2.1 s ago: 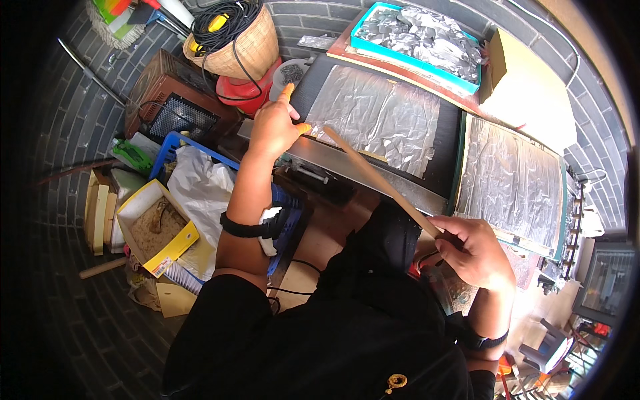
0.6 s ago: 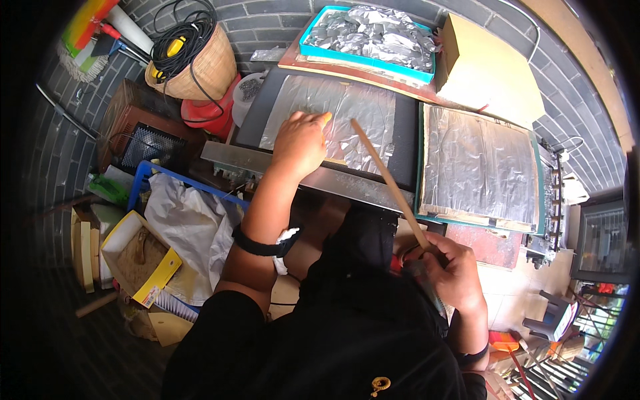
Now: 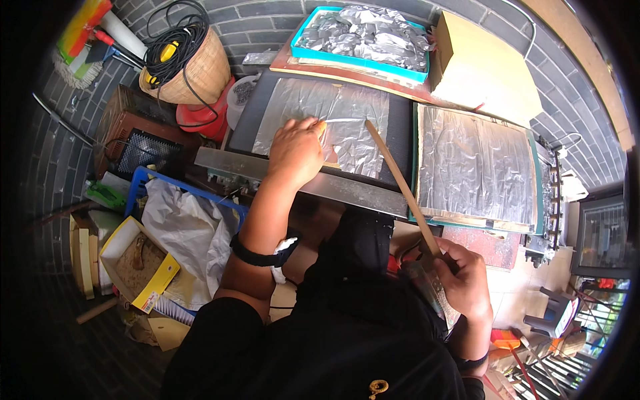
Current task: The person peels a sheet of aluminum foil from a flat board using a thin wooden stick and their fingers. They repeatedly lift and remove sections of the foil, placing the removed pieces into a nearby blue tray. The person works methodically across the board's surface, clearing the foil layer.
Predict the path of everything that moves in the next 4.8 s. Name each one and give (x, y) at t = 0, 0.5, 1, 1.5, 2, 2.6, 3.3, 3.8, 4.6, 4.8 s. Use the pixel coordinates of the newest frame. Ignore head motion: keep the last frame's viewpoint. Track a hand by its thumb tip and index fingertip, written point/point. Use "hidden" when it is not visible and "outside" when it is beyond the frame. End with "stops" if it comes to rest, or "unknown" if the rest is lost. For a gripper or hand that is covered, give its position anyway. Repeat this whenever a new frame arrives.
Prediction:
thin wooden stick: (405, 188) (408, 202) (365, 187) (387, 187) (392, 189) (369, 193) (354, 198) (360, 191) (452, 156) (457, 167)
long torn foil strip: hidden hidden hidden hidden hidden hidden hidden (300, 141) (313, 117) (310, 119)
left hand: (320, 143)/(320, 124) (299, 145)/(306, 123) (295, 122)/(300, 96) (288, 138)/(297, 114) (325, 142)/(324, 120) (282, 140)/(285, 116) (288, 146)/(284, 118) (280, 130)/(265, 115) (300, 108)/(293, 100) (294, 106)/(288, 99)
right hand: (437, 263)/(434, 242) (451, 271)/(447, 250) (411, 250)/(405, 230) (428, 256)/(420, 236) (436, 265)/(429, 244) (418, 261)/(410, 241) (404, 266)/(398, 247) (405, 261)/(398, 242) (498, 215)/(498, 207) (494, 187)/(496, 179)

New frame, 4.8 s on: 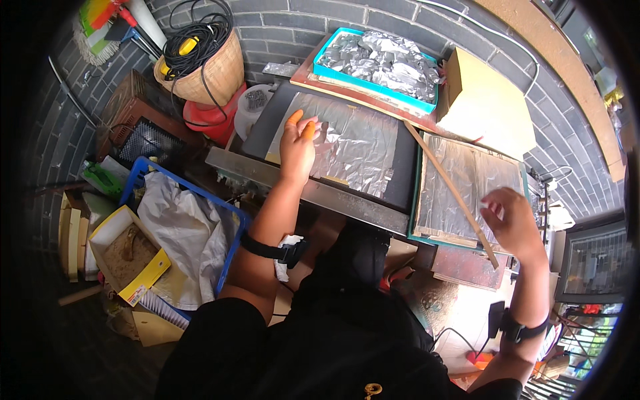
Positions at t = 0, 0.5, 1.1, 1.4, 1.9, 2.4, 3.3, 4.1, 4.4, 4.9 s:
long torn foil strip: (322, 135) (327, 134) (347, 140) (361, 144) (377, 146) (388, 151) (445, 178) (480, 195) stops
left hand: (309, 120)/(304, 112) (306, 119)/(297, 112) (308, 119)/(298, 113) (308, 119)/(299, 114) (308, 118)/(298, 113) (312, 118)/(301, 108) (349, 132)/(352, 128) (382, 157)/(382, 147) (372, 135)/(377, 120) (366, 136)/(375, 120)
right hand: (486, 211)/(488, 205) (336, 133)/(346, 129) (354, 122)/(369, 134) (377, 126)/(393, 138) (428, 133)/(433, 134) (449, 142)/(454, 144) (490, 186)/(495, 190) (524, 199)/(526, 205) (524, 200)/(526, 207) (524, 204)/(525, 210)

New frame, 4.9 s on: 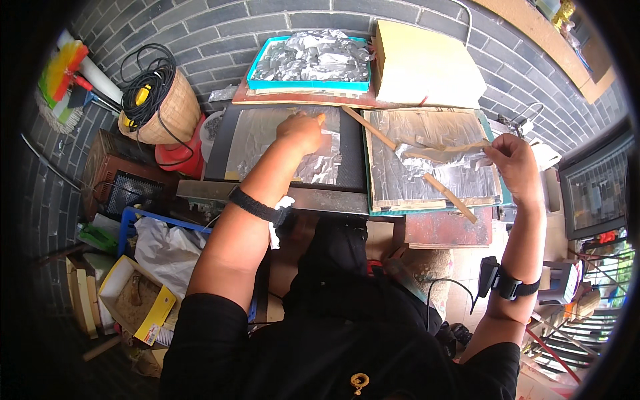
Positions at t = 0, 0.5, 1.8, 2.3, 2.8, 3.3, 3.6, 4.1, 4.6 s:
long torn foil strip: (440, 156) (458, 157) (445, 150) (428, 148) hidden hidden hidden hidden (398, 158)
crumpled foil piece: hidden hidden hidden (491, 136) (490, 134) (462, 130) (452, 130) (452, 172) (427, 175)
left hand: (314, 132)/(320, 115) (331, 123)/(339, 121) (449, 148)/(455, 119) (432, 136)/(432, 105) (482, 141)/(479, 98) (460, 129)/(457, 96) (451, 131)/(452, 99) (446, 181)/(462, 135) (396, 177)/(408, 126)
right hand: (488, 149)/(491, 155) (491, 136)/(493, 139) (473, 146)/(471, 145) (494, 123)/(495, 127) (501, 131)/(496, 128) (463, 159)/(459, 153) (457, 158)/(457, 158) (463, 171)/(441, 164) (437, 178)/(440, 172)

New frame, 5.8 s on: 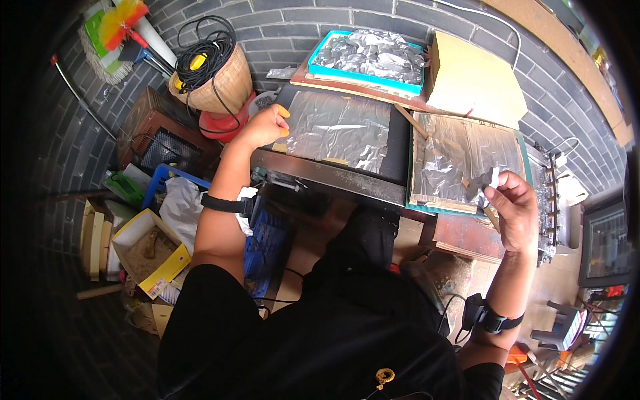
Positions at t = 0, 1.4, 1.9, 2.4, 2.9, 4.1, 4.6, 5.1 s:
crumpled foil piece: (482, 185) (484, 190) (485, 184) (486, 191) (482, 189) (449, 202) (449, 215) (426, 194)
tiny foil scrap: hidden (286, 135) (325, 103) hidden hidden hidden hidden hidden
left hand: (285, 133)/(286, 118) (283, 132)/(283, 119) (321, 101)/(321, 93) (331, 97)/(334, 92) (336, 106)/(337, 102) (430, 166)/(445, 189) (436, 186)/(456, 195) (412, 183)/(421, 152)
right hand: (486, 189)/(489, 184) (487, 194)/(491, 192) (484, 191)/(488, 189) (486, 198)/(491, 197) (483, 195)/(487, 194) (459, 211)/(459, 207) (470, 226)/(461, 226) (469, 209)/(481, 171)

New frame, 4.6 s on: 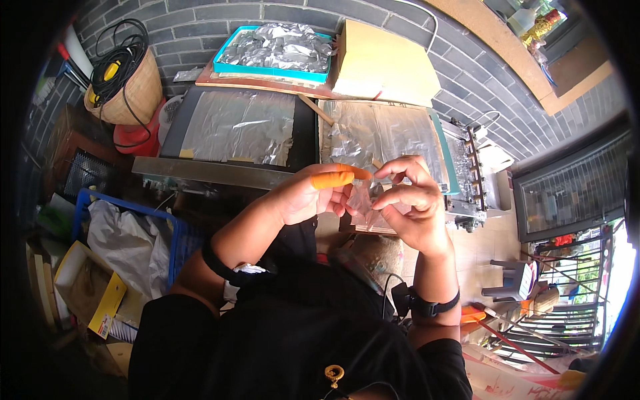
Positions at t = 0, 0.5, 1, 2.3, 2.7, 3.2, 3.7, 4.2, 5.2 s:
crumpled foil piece: (363, 198) (337, 181) (199, 146) hidden hidden hidden hidden hidden hidden
small foil scrap: hidden hidden hidden (408, 162) (408, 162) (408, 162) (414, 163) (368, 165) (343, 178)
left hand: (346, 171)/(368, 177) (320, 172)/(327, 140) (197, 142)/(188, 121) (247, 163)/(237, 132) (247, 155)/(239, 132) (293, 147)/(294, 141) (312, 160)/(315, 149) (347, 164)/(359, 151) (338, 170)/(350, 137)
right hand: (388, 206)/(377, 207) (384, 189)/(391, 150) (391, 194)/(392, 163) (412, 188)/(415, 170) (414, 191)/(417, 172) (434, 175)/(439, 168) (412, 165)/(419, 166) (370, 180)/(376, 182) (356, 171)/(337, 162)

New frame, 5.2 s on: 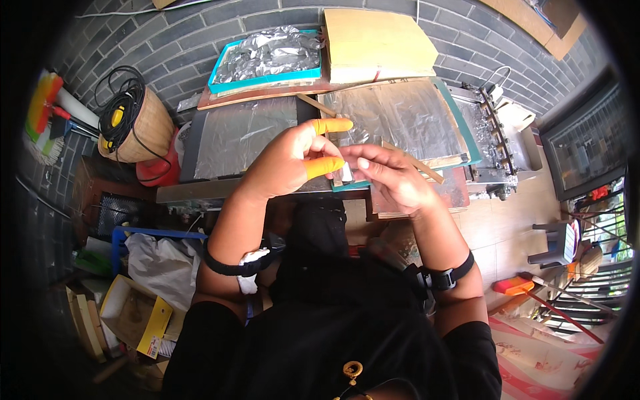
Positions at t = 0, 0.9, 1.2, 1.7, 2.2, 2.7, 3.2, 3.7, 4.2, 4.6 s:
thin wooden stick: (372, 136) (372, 136) (372, 136) (372, 136) (372, 136) (372, 136) (366, 144) (358, 143) (435, 107) (511, 124)
long torn foil strip: (360, 131) (360, 131) (360, 131) (360, 131) (360, 131) (360, 131) (353, 145) (347, 152) (351, 151) (326, 122)
small foil scrap: (346, 171) (354, 175) (302, 155) (254, 167) hidden hidden hidden hidden hidden hidden
left hand: (341, 164)/(348, 128) (343, 159)/(360, 143) (288, 154)/(287, 128) (251, 168)/(246, 154) (270, 154)/(275, 153) (275, 149)/(278, 146) (344, 141)/(329, 119) (343, 129)/(315, 112) (350, 146)/(317, 109) (301, 105)/(275, 83)
right hand: (360, 161)/(341, 155) (369, 175)/(366, 166) (373, 174)/(369, 154) (373, 171)/(370, 152) (389, 160)/(386, 144) (432, 167)/(442, 167) (413, 179)/(412, 183) (413, 189)/(412, 193) (470, 185)/(462, 185) (494, 201)/(492, 190)

